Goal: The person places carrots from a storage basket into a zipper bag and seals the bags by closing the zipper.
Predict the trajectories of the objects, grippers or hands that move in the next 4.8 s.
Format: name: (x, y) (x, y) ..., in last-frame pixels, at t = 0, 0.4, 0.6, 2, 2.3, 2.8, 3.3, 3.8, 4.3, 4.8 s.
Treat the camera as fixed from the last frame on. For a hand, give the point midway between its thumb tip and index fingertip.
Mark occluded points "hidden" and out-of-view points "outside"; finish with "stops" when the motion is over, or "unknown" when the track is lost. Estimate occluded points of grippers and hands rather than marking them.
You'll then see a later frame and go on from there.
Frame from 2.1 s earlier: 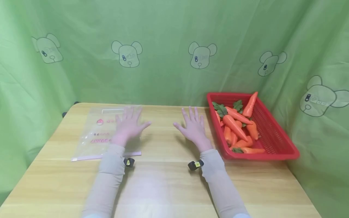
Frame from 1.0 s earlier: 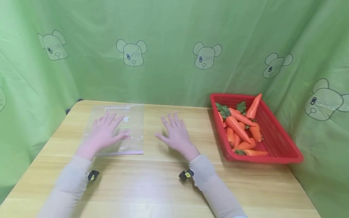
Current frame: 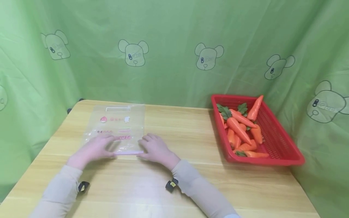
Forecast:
clear plastic zipper bag: (114, 130) (113, 129) (113, 129) (113, 129) (114, 127) (117, 126) (120, 125) (124, 121) (130, 119) (134, 116)
left hand: (128, 145) (127, 146) (127, 146) (126, 145) (126, 142) (128, 140) (128, 137) (128, 129) (129, 122) (134, 120)
right hand: (147, 147) (145, 149) (146, 149) (148, 143) (149, 137) (153, 128) (157, 122) (162, 116) (167, 110) (154, 122)

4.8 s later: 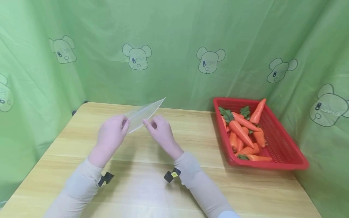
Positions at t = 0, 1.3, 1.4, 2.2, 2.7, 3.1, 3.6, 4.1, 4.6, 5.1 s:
clear plastic zipper bag: (137, 118) (133, 111) (133, 112) (136, 114) (149, 113) (155, 115) (158, 120) (160, 120) (169, 116) (171, 114)
left hand: (137, 121) (124, 110) (130, 111) (144, 111) (147, 105) (155, 107) (159, 114) (162, 112) (174, 105) (177, 104)
right hand: (156, 124) (170, 122) (168, 122) (171, 123) (181, 119) (185, 119) (187, 117) (190, 116) (199, 113) (222, 110)

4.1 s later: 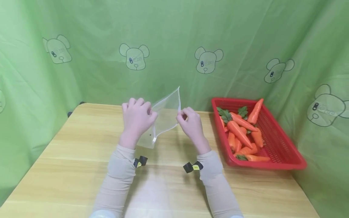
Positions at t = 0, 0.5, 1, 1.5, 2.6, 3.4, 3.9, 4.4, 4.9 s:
clear plastic zipper bag: (158, 121) (168, 117) (169, 115) (169, 117) (169, 120) stops
orange carrot with green leaves: (238, 133) (238, 133) (238, 133) (238, 133) (238, 133) (239, 133) (240, 130) (244, 121) (241, 107)
left hand: (160, 113) (172, 106) (176, 104) (177, 105) (180, 107) stops
right hand: (189, 117) (198, 114) (221, 110) (241, 104) (241, 119) (237, 124) (242, 120) (248, 110) (253, 98)

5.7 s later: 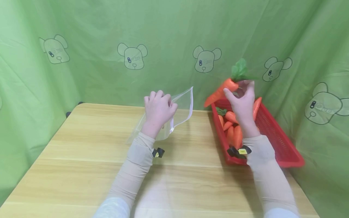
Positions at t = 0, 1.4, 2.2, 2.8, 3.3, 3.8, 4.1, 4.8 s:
clear plastic zipper bag: (167, 119) (173, 114) (174, 115) stops
orange carrot with green leaves: (221, 91) (179, 107) hidden hidden hidden hidden hidden hidden
right hand: (239, 85) (210, 91) (226, 89) (244, 94) (242, 101) (237, 109) (236, 112) (236, 114)

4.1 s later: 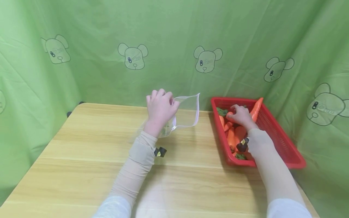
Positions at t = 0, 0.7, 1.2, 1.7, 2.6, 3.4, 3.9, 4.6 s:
clear plastic zipper bag: (174, 117) (175, 116) (174, 116) (163, 114) (166, 119) (167, 118) stops
orange carrot with green leaves: (237, 120) (237, 119) (237, 118) (236, 117) (242, 104) (208, 90) (190, 95) (151, 119)
left hand: (182, 103) (184, 101) (183, 101) (169, 100) (182, 97) (185, 97) stops
right hand: (237, 112) (237, 114) (238, 113) (238, 112) (254, 88) (227, 81) (207, 90) (213, 90)

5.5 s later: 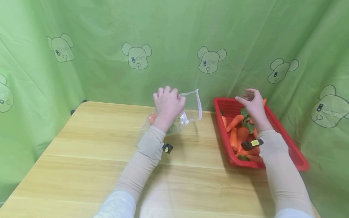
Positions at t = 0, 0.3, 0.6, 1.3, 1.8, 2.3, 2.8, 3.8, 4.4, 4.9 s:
orange carrot with green leaves: (260, 110) (260, 110) (260, 110) (259, 111) (258, 110) (260, 110) (264, 103) (262, 87) (241, 87) (220, 101)
right hand: (248, 93) (255, 97) (259, 102) (263, 110) (263, 117) (266, 116) (265, 112) (269, 96) (253, 93) (234, 101)

